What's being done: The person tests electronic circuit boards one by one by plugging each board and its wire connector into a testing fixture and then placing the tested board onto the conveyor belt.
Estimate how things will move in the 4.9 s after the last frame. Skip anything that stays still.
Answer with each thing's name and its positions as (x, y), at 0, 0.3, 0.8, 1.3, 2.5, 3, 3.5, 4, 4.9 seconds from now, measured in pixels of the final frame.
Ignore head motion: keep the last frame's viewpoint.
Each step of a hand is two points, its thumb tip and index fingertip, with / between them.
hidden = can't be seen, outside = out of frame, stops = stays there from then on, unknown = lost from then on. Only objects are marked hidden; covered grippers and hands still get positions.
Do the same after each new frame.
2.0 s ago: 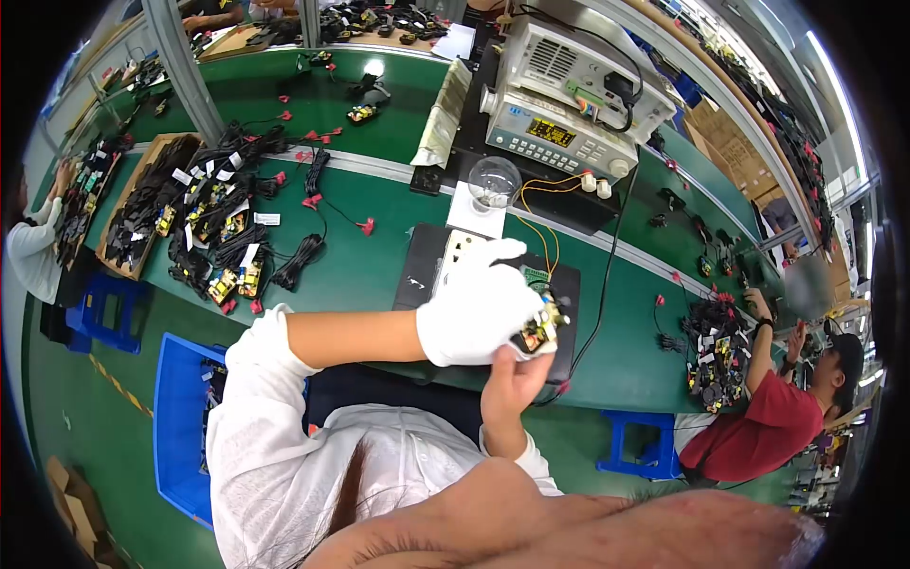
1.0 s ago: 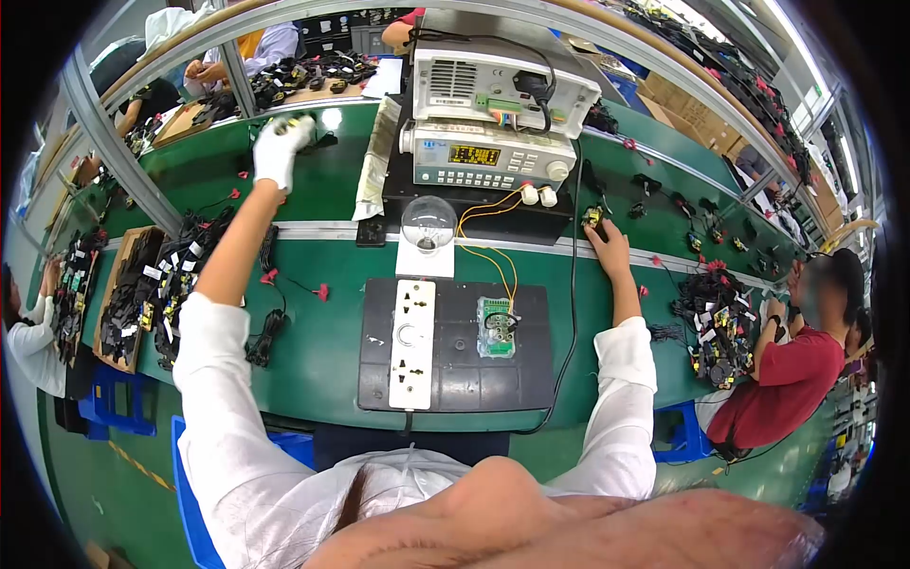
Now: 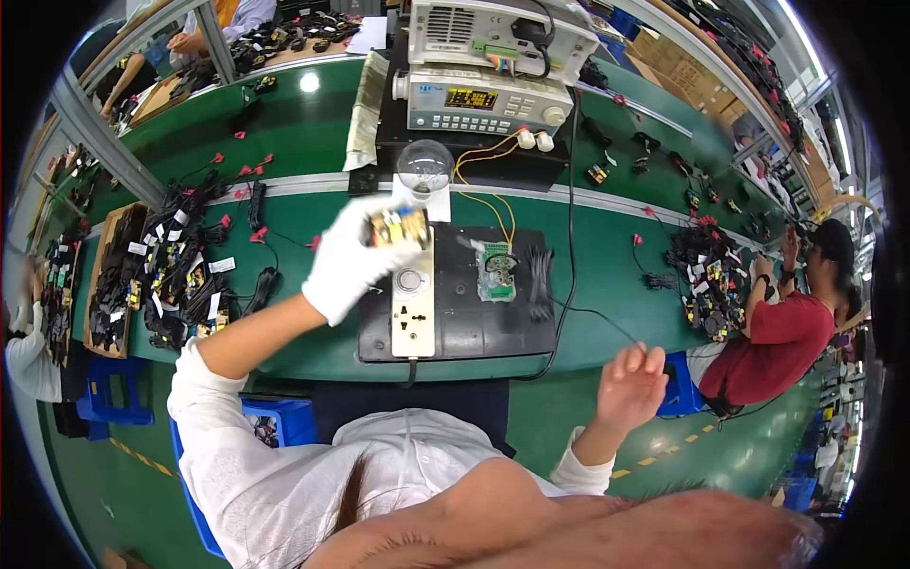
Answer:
circuit board with black cable and red connector: (397, 228) (433, 272) (436, 277) (412, 273) (414, 274) (414, 276) (416, 279) (416, 277) (627, 326)
left hand: (412, 251)/(395, 205) (424, 300)/(415, 252) (427, 299)/(421, 256) (416, 305)/(414, 258) stops
right hand: (652, 373)/(642, 363) (654, 342)/(663, 305) (657, 317)/(648, 289) (653, 320)/(651, 289) (494, 280)/(505, 274) (489, 279)/(503, 279) (489, 279)/(503, 278) (507, 285)/(520, 275) (607, 354)/(622, 303)

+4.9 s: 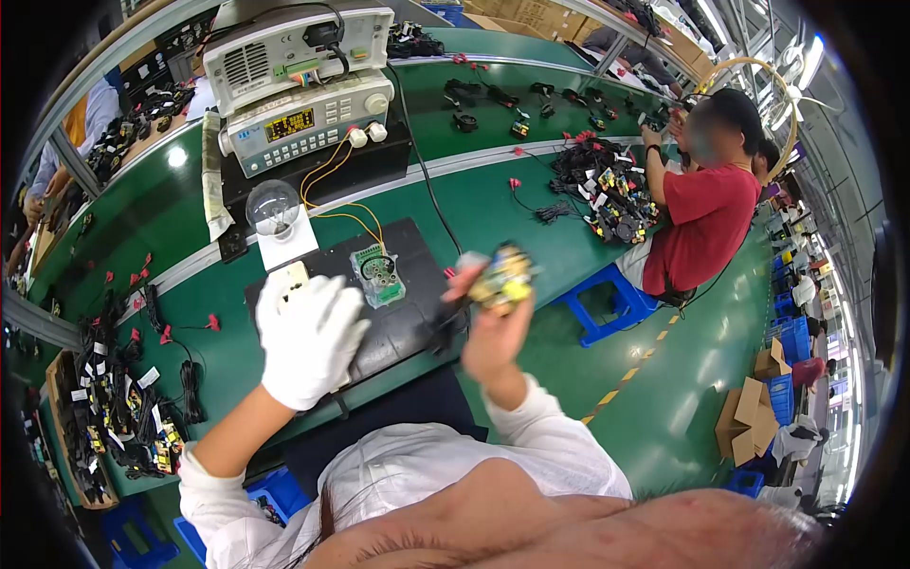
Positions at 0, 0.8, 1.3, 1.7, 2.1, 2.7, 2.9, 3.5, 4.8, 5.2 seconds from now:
circuit board with black cable and red connector: (502, 280) (425, 119) (480, 130) stops
circuit board with black cable and red connector: (162, 454) (162, 454) (162, 454) (162, 454) (155, 447) (164, 439) (152, 442) (158, 421) (141, 430) (233, 336)
left hand: (357, 325)/(353, 294) (275, 332)/(274, 307) (273, 330)/(269, 308) (203, 375)/(185, 357) (173, 422)/(149, 428) (170, 421)/(151, 423) (149, 425)/(136, 421) (165, 415)/(140, 406) (147, 436)/(114, 430) (234, 392)/(184, 329)
right hand: (494, 316)/(497, 257) (426, 128)/(428, 126) (397, 121)/(381, 132) (310, 492)/(317, 452) (318, 470)/(324, 438) (290, 449)/(299, 417) (269, 465)/(280, 432) (287, 360)/(278, 365) (383, 304)/(344, 306) (335, 466)/(311, 345)

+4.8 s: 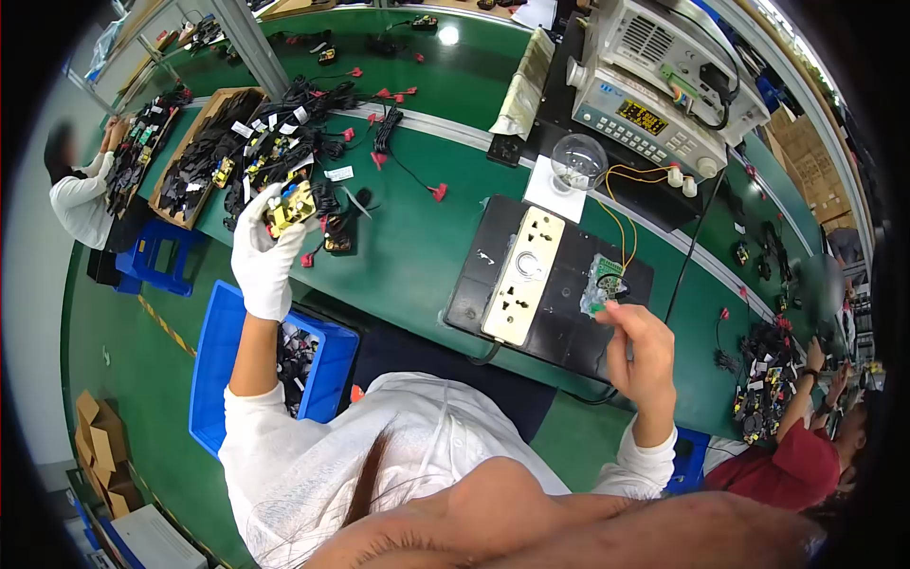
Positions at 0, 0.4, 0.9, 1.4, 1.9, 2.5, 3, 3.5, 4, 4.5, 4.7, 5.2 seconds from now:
circuit board with black cable and red connector: (291, 208) (502, 237) (540, 242) (550, 270) (542, 268) (541, 267) (542, 266) (543, 264) (537, 268) stops
left hand: (300, 220)/(268, 186) (497, 293)/(499, 196) (538, 272)/(540, 210) (525, 283)/(541, 242) (521, 281)/(540, 243) (524, 286)/(543, 244) (527, 283)/(546, 240) (521, 290)/(543, 247) (522, 286)/(542, 244) (532, 283)/(533, 241) (527, 288)/(542, 247) (526, 288)/(542, 248)
right hand: (619, 327)/(606, 305) (463, 406)/(540, 300) (708, 411)/(702, 394) (713, 385)/(718, 359) (708, 356)/(718, 338) (706, 349)/(716, 327) (695, 343)/(714, 326) (668, 444)/(690, 383) (615, 314)/(625, 304) (600, 294)/(610, 299) stops

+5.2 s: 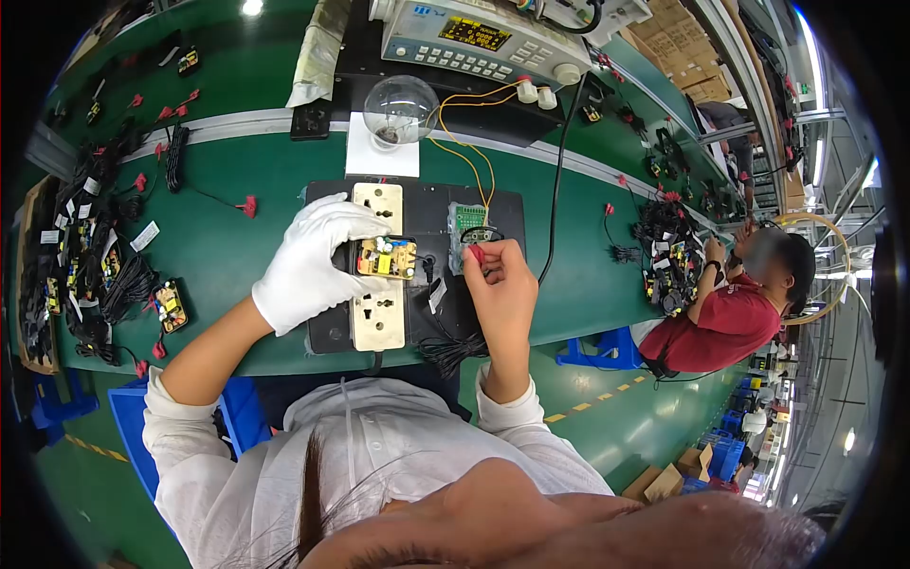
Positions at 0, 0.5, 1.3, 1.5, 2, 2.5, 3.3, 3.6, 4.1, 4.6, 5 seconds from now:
circuit board with black cable and red connector: (385, 257) (384, 258) (383, 258) (382, 259) (375, 270) (438, 387) (773, 224) (649, 123) (621, 152) stops
circuit board with black cable and red connector: (171, 304) (171, 304) (171, 304) (171, 304) (171, 304) (171, 304) (161, 303) (121, 309) (84, 397) (400, 183) (357, 194)
left hand: (381, 286)/(382, 235) (376, 288)/(381, 234) (379, 286)/(382, 234) (379, 286)/(383, 233) (375, 286)/(374, 233) (460, 351)/(425, 315) (195, 318)/(159, 295) (117, 328)/(102, 311) unknown
right hand: (467, 253)/(482, 252) (468, 252)/(480, 252) (467, 252)/(480, 252) (468, 252)/(481, 252) (488, 255)/(501, 248) (416, 364)/(431, 314) (702, 170)/(708, 151) (611, 113)/(614, 102) (582, 127)/(584, 122) (501, 435)/(436, 377) (557, 310)/(536, 312)

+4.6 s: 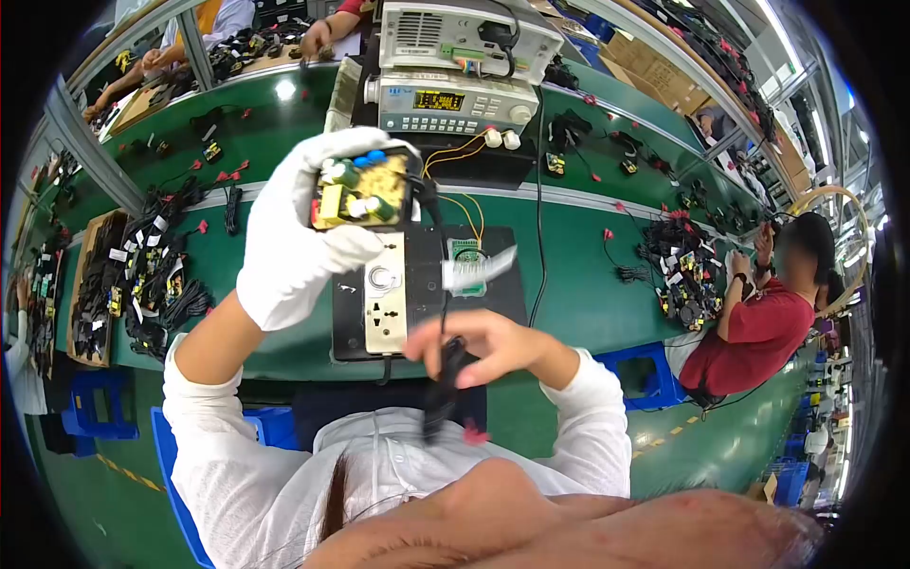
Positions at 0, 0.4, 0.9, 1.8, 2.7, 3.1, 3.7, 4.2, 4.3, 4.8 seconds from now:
circuit board with black cable and red connector: (361, 191) (357, 220) (384, 271) (384, 272) (383, 270) (385, 272) (390, 280) stops
left hand: (387, 246)/(365, 136) (379, 250)/(357, 184) (394, 290)/(383, 250) (390, 294)/(381, 252) (396, 295)/(377, 254) (387, 301)/(387, 256) stops
right hand: (463, 390)/(409, 342) (533, 306)/(514, 310) (601, 291)/(591, 264) (572, 266)/(574, 240) (584, 303)/(578, 285) (516, 323)/(523, 312) (460, 274)/(471, 275) (462, 274)/(471, 275) unknown

